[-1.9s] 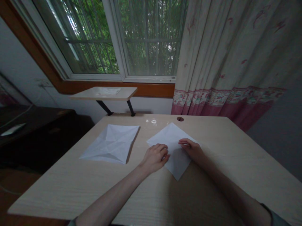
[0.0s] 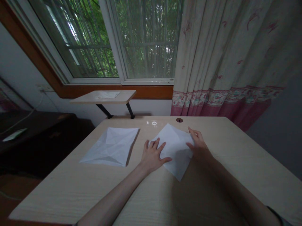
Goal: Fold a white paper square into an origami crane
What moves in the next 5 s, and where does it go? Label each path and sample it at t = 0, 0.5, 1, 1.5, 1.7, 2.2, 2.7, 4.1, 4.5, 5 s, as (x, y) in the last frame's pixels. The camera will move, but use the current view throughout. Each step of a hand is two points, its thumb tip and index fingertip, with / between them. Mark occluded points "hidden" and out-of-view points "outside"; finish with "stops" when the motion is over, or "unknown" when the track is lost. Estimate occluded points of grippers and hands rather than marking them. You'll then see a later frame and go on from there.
white origami paper square: (174, 149) (174, 150) (170, 155) (169, 157) (168, 157) (169, 154) stops
left hand: (171, 159)/(166, 143) (171, 159)/(165, 143) (158, 142)/(157, 136) (157, 143)/(158, 138) (159, 145)/(161, 139) (166, 150)/(163, 142) (166, 150)/(162, 145) (168, 155)/(170, 145) (168, 155)/(168, 144) (168, 156)/(166, 144)
right hand: (186, 141)/(188, 127) (186, 143)/(183, 136) (196, 147)/(180, 146) (179, 156)/(173, 151) (176, 162)/(170, 154) (176, 158)/(172, 151) (183, 156)/(172, 150) (176, 157)/(171, 146) (175, 158)/(171, 146) unknown

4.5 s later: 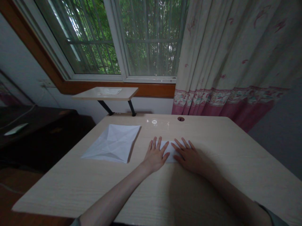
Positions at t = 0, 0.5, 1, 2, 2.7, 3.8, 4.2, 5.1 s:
left hand: (168, 153)/(169, 143) (168, 154)/(167, 142) (172, 164)/(172, 150) (168, 153)/(170, 151) (163, 150)/(165, 148) (161, 147)/(165, 141) (163, 149)/(165, 143) (167, 155)/(166, 143)

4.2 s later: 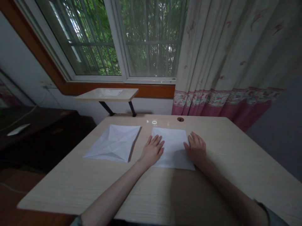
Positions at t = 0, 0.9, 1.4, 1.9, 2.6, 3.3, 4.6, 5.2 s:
white origami paper square: (172, 148) (173, 147) (176, 150) (175, 159) (171, 159) (170, 159) (167, 158) (170, 149)
left hand: (163, 148)/(165, 142) (167, 154)/(165, 143) (172, 165)/(167, 143) (169, 152)/(169, 144) (167, 152)/(167, 139) (161, 142)/(162, 136) (160, 145)/(163, 140) (164, 149)/(164, 143)
right hand: (186, 142)/(188, 137) (187, 140)/(182, 138) (195, 137)/(181, 134) (181, 146)/(176, 138) (185, 150)/(177, 139) (182, 155)/(173, 143) (174, 164)/(165, 158) (182, 151)/(174, 149)

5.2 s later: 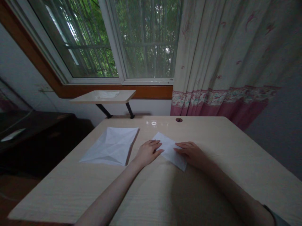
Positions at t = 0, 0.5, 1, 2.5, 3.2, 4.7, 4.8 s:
left hand: (163, 151)/(162, 144) (164, 158)/(166, 148) (165, 154)/(165, 153) (165, 154)/(166, 146) (164, 152)/(161, 143) (158, 156)/(164, 152) (158, 157)/(164, 153)
right hand: (181, 153)/(173, 151) (176, 162)/(176, 146) (178, 157)/(177, 155) (183, 150)/(177, 144) (182, 151)/(180, 147) (185, 156)/(179, 155) (185, 155)/(179, 155)

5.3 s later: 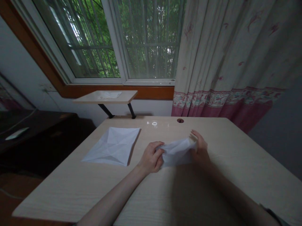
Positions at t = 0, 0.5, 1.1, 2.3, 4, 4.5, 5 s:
white origami paper square: (176, 153) (177, 152) (177, 153) (175, 151) (176, 147) (176, 146) (177, 150)
left hand: (159, 156)/(165, 153) (161, 153)/(164, 152) (165, 151)/(165, 151) (157, 154)/(165, 144) (166, 149)/(161, 137) (163, 149)/(162, 138) (166, 149)/(169, 147)
right hand: (189, 145)/(192, 133) (191, 146)/(190, 138) (193, 146)/(193, 144) (189, 148)/(192, 139) (187, 146)/(192, 134) (187, 146)/(187, 140) unknown

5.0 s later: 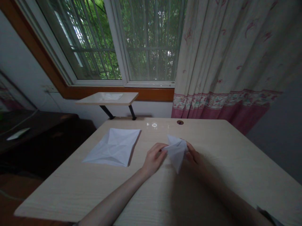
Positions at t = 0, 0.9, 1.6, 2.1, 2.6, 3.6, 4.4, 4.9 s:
white origami paper square: (176, 151) (177, 151) (174, 155) (170, 164) (174, 159) (170, 157) (170, 156) (172, 156)
left hand: (166, 151)/(169, 148) (171, 156)/(166, 151) (162, 146)/(164, 150) (164, 148)/(165, 147) (168, 156)/(172, 152) (162, 151)/(166, 146) (170, 164)/(169, 143) (172, 164)/(171, 154)

